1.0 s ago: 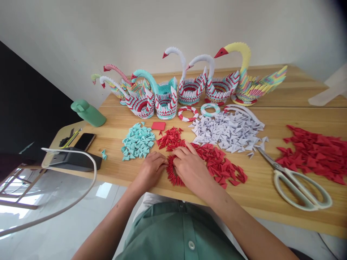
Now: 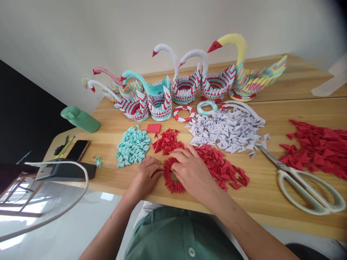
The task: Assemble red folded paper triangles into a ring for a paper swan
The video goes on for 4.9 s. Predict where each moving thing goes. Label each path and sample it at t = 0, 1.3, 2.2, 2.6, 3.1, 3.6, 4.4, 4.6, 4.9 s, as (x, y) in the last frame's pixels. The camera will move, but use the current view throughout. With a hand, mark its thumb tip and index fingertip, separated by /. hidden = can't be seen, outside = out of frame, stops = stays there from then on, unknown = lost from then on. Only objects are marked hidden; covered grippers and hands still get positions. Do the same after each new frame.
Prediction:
right hand: (175, 166)/(174, 173) (173, 167)/(171, 173) (174, 167)/(172, 174) (174, 167)/(173, 173) (176, 167)/(175, 173) (177, 168)/(177, 173) (181, 166)/(180, 173) (183, 167)/(181, 173) (184, 165)/(182, 173)

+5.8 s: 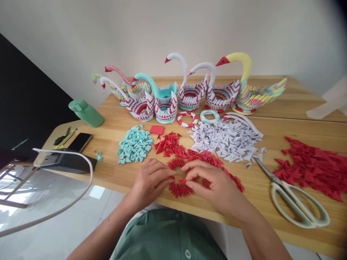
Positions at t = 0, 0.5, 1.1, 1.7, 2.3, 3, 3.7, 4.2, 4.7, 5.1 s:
red folded paper triangle: (173, 178) (181, 185) (168, 177) (169, 175) (169, 175) hidden hidden hidden hidden hidden
left hand: (174, 179)/(177, 176) (182, 188)/(183, 188) (167, 177)/(170, 176) (167, 173)/(170, 174) (168, 173)/(169, 177) (169, 173)/(170, 177) (169, 171)/(169, 172) (168, 168)/(169, 170) (168, 169)/(169, 171) (165, 170)/(169, 168)
right hand: (189, 178)/(190, 187) (187, 182)/(184, 182) (187, 179)/(181, 179) (186, 169)/(181, 178) (184, 171)/(181, 180) (185, 171)/(182, 180) (184, 171)/(182, 182) (187, 170)/(183, 181) (185, 170)/(180, 180) (186, 171)/(178, 172)

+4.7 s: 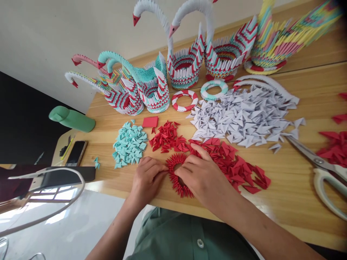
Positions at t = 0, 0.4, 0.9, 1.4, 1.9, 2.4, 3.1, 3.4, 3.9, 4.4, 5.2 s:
red paper triangle ring: (182, 174) (181, 174) (181, 172) (182, 174) (185, 171) (185, 171) (187, 170) (180, 174) (177, 177) (177, 177) (176, 180)
left hand: (167, 168)/(168, 171) (161, 171)/(167, 168) (171, 187)/(165, 166) (175, 196)/(166, 167) (169, 191)/(163, 166) (168, 195)/(162, 173) (184, 191)/(174, 157) (180, 192)/(171, 160) (179, 204)/(169, 159) (179, 201)/(171, 160) (175, 201)/(170, 170)
right hand: (186, 168)/(182, 180) (186, 172)/(176, 173) (173, 181)/(175, 173) (175, 180)/(173, 174) (200, 186)/(191, 175) (227, 212)/(209, 196) (206, 190)/(195, 170) (201, 190)/(186, 170) (183, 191)/(180, 167) (182, 189)/(180, 163) (182, 202)/(176, 182)

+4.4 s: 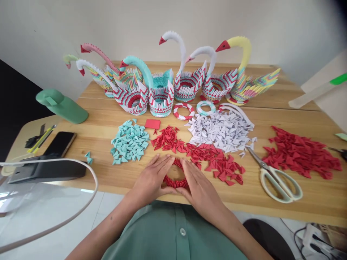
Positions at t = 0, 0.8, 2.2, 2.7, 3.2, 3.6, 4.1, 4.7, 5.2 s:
left hand: (179, 193)/(177, 158) (174, 194)/(175, 165) (177, 190)/(180, 164) unknown
right hand: (179, 185)/(184, 160) (183, 192)/(179, 176) (182, 191)/(177, 184) (214, 198)/(206, 190) (201, 186)/(198, 172) (187, 188)/(195, 164) (192, 184)/(197, 163) (195, 182)/(200, 163) (198, 183)/(200, 163)

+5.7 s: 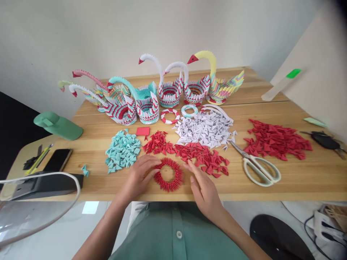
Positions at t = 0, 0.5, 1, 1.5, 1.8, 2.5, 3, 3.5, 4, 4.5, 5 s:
left hand: (158, 168)/(161, 164) (154, 168)/(157, 169) (173, 167)/(174, 171) (173, 167)/(175, 171) (173, 166)/(175, 171) (174, 166)/(176, 171) (174, 166)/(176, 171) (175, 167)/(176, 171) (175, 167)/(176, 171) stops
right hand: (193, 178)/(188, 159) (194, 173)/(186, 168) (185, 163)/(180, 165) (183, 162)/(183, 169) stops

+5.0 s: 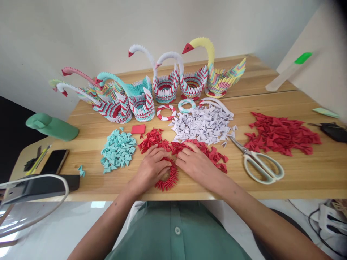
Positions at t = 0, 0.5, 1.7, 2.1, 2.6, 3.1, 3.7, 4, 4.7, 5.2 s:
left hand: (171, 165)/(172, 167) (169, 164)/(170, 168) (170, 162)/(170, 166) (170, 162)/(170, 167) (171, 162)/(170, 166) (171, 162)/(169, 167) (171, 164)/(172, 170) (171, 164)/(171, 169) (178, 166)/(176, 169) (175, 162)/(172, 169)
right hand: (178, 161)/(180, 165) (179, 161)/(179, 164) (179, 160)/(182, 165) (178, 159)/(180, 164) (179, 160)/(181, 166) (180, 160)/(182, 164) (179, 160)/(181, 165) (182, 159)/(183, 164) (183, 163)/(183, 169) (183, 167)/(174, 167)

